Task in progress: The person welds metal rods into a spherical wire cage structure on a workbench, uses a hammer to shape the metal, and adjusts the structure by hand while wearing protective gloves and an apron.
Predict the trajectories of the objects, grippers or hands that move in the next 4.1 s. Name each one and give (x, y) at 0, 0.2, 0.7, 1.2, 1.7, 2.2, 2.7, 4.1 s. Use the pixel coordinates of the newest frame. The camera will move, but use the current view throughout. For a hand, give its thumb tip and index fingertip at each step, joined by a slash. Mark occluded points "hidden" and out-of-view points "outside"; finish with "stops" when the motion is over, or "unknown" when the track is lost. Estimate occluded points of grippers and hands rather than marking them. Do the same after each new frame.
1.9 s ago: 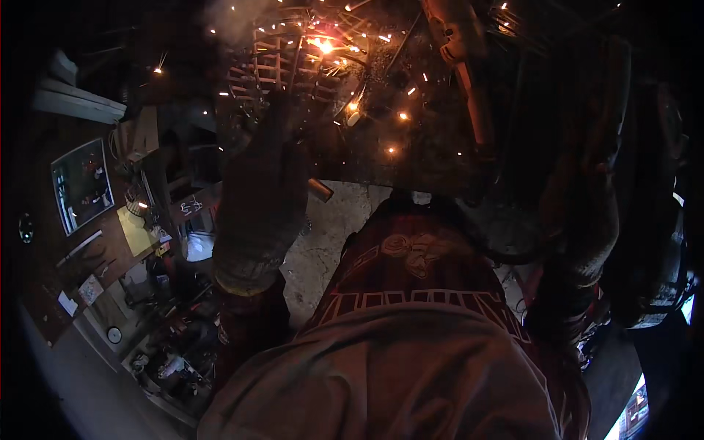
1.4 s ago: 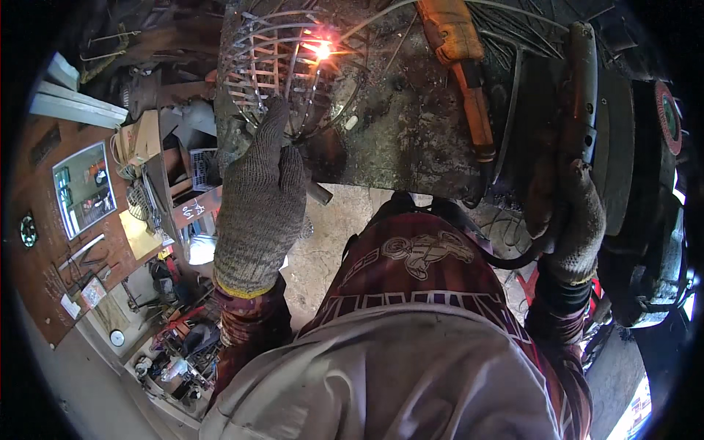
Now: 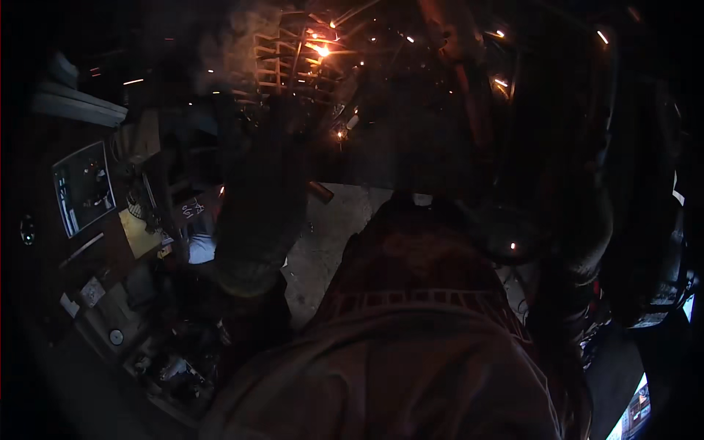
welding electrode holder: (594, 121) (581, 114) (571, 108) (562, 106) (600, 122) (591, 128) (598, 140) (155, 263)
left hand: (287, 163)/(295, 124) (291, 161)/(293, 119) (291, 153)/(289, 107) (287, 169)/(290, 131) (283, 167)/(287, 140) (290, 153)/(286, 104) (293, 156)/(287, 108) (340, 266)/(321, 237)
right hand: (587, 177)/(557, 154) (573, 176)/(556, 154) (571, 154)/(537, 145) (565, 149)/(535, 127) (583, 193)/(564, 165) (588, 175)/(544, 149) (587, 187)/(557, 155) (238, 307)/(214, 242)

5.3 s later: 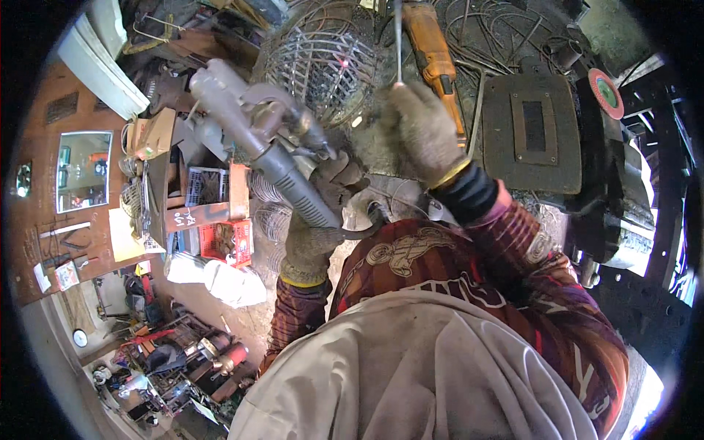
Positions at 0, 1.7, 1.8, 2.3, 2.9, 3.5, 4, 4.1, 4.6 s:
welding electrode holder: (262, 137) (188, 94) (202, 93) (220, 91) stops
steel hammer: hidden (386, 140) (413, 125) (405, 122) (426, 121) (400, 118) (406, 122) (426, 125) (414, 138)
thin straight metal rod: (398, 44) (244, 168) (247, 165) (261, 169) (259, 169) (262, 171) (261, 171) (260, 171) (267, 178)
left hand: (344, 238)/(334, 162) (220, 136)/(231, 107) (224, 140)/(235, 104) (244, 140)/(252, 107) (241, 139)/(255, 109) (243, 140)/(250, 107) (241, 141)/(243, 104) (239, 139)/(242, 104) (251, 139)/(248, 114)
right hand: (396, 94)/(381, 104) (363, 149)/(365, 145) (401, 118)/(398, 119) (400, 119)/(411, 129) (410, 117)/(407, 123) (395, 117)/(403, 128) (397, 119)/(410, 131) (407, 118)/(414, 131) (402, 141)/(400, 153)

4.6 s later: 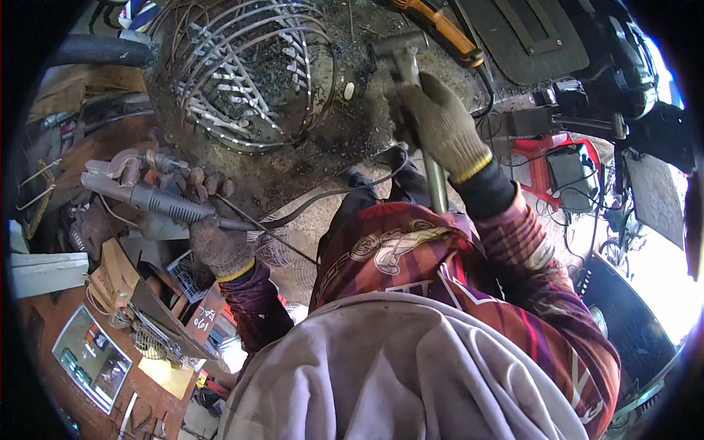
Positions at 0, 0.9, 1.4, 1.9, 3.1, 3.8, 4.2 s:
welding electrode holder: (141, 189) (138, 198) (138, 200) (140, 197) (153, 197) (153, 186) (154, 184)
steel hammer: (409, 79) (413, 74) (407, 73) (408, 75) (401, 50) (391, 60) (374, 72)
thin straight metal rod: (267, 230) (258, 258) (256, 260) (254, 257) (268, 245) stops
left hand: (218, 206)/(191, 184) (198, 234)/(180, 198) (194, 235)/(180, 199) (199, 236)/(186, 198) (205, 230)/(190, 193) (206, 211)/(190, 181) (209, 213)/(188, 182)
right hand: (403, 89)/(402, 103) (428, 111)/(406, 94) (424, 112)/(407, 99) (421, 111)/(405, 100) (416, 77)/(407, 78) (406, 59)/(381, 69) (395, 78)/(366, 94)

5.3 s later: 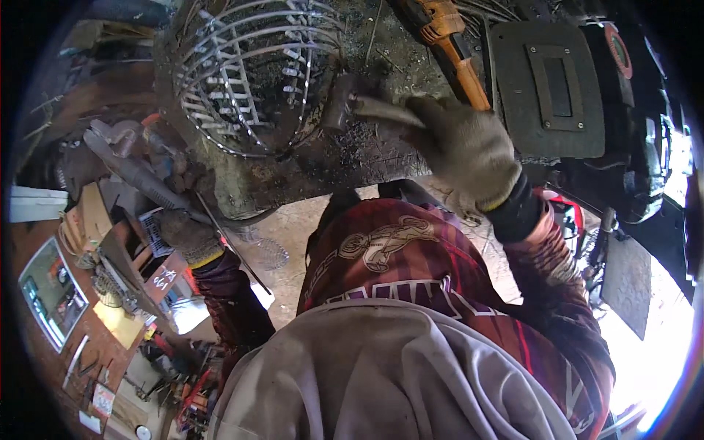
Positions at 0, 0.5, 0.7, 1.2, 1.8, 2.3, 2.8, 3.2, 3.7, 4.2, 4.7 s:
welding electrode holder: (132, 167) (122, 165) (125, 169) (129, 165) (127, 182) (137, 166) (150, 149) (157, 155) (133, 222) (123, 160) (133, 131)
steel hammer: (376, 109) (385, 119) (382, 116) (386, 113) (383, 110) (399, 92) (430, 101) stops
thin straight metal rod: (233, 244) (225, 253) (227, 251) (227, 248) (212, 246) (219, 227) (254, 214) (269, 240) (284, 226) (288, 136) (202, 128)
left hand: (180, 205)/(182, 177) (159, 214)/(161, 172) (165, 216)/(163, 173) (176, 218)/(164, 174) (160, 211)/(161, 175) (175, 199)/(165, 157) (192, 183)/(194, 139) (219, 193)/(205, 153) (204, 260)/(199, 224) (153, 217)/(151, 191) (128, 193)/(132, 161)
right hand: (411, 133)/(408, 104) (424, 155)/(418, 127) (422, 154)/(418, 126) (414, 150)/(416, 122) (416, 146)/(419, 120) (414, 128)/(425, 117) (358, 209)/(380, 172) (268, 265)/(272, 238) (330, 279)/(330, 254) (340, 256)/(353, 222) (237, 269)/(243, 219)

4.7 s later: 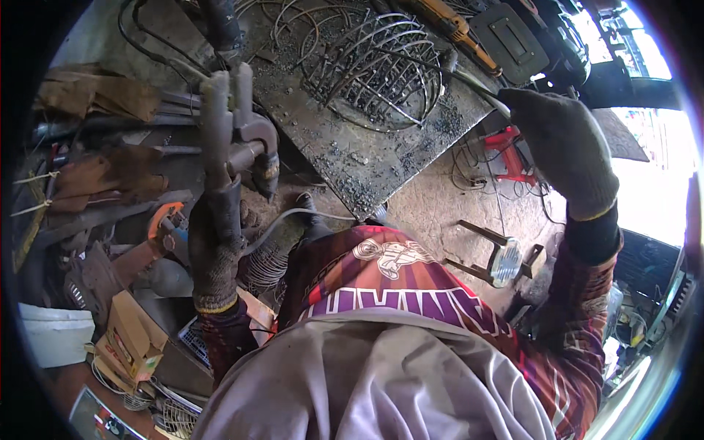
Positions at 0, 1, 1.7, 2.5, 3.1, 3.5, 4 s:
welding electrode holder: (228, 148) (262, 82) (189, 331) (282, 101) (270, 113) (295, 102) (306, 97)
thin straight metal rod: (442, 69) (463, 73) (486, 95) (443, 45) (429, 46) (454, 48) (425, 44)
left hand: (236, 227)/(223, 194) (288, 144)/(267, 111) (182, 326)/(164, 263) (303, 138)/(302, 126) (290, 154)/(292, 147) (309, 133)/(311, 126) (325, 133)/(323, 113)
right hand: (522, 114)/(507, 96) (489, 98)/(478, 87) (517, 64)/(499, 63) (483, 105)/(469, 88) (475, 100)/(461, 86) (458, 112)/(441, 95) (446, 130)/(430, 109)

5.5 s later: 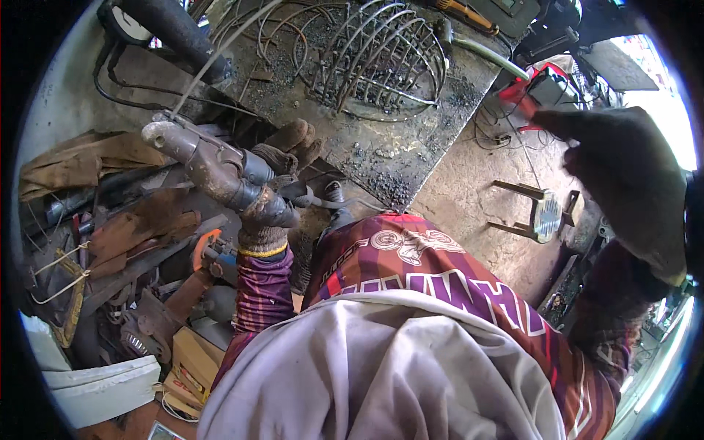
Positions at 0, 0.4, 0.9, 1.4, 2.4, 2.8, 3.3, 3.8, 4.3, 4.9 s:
welding electrode holder: (220, 174) (196, 185) (205, 200) (205, 201) (189, 163) (154, 139) (143, 135) (142, 132) stops
steel hammer: (475, 48) (475, 48) (475, 48) (464, 43) (333, 137) (304, 129) (276, 139) (279, 141) (268, 140) (301, 141)
thin straight metal rod: hidden (353, 136) (380, 121) stops
left hand: (267, 177)/(272, 162) (250, 187)/(254, 171) (269, 199)/(270, 184) (272, 203)/(273, 189) (230, 175)/(238, 162) (180, 148)/(192, 134) (169, 144)/(182, 130) (184, 148)/(198, 134) (178, 146)/(192, 131) (188, 150)/(201, 137)
right hand: (536, 161)/(507, 126) (417, 154)/(407, 140) (452, 89)/(462, 63) (472, 53)/(483, 52) (345, 173)/(346, 169) (312, 166)/(319, 163) (286, 177)/(301, 170) (287, 174)/(302, 171) (285, 173)/(297, 162) (309, 168)/(322, 164)

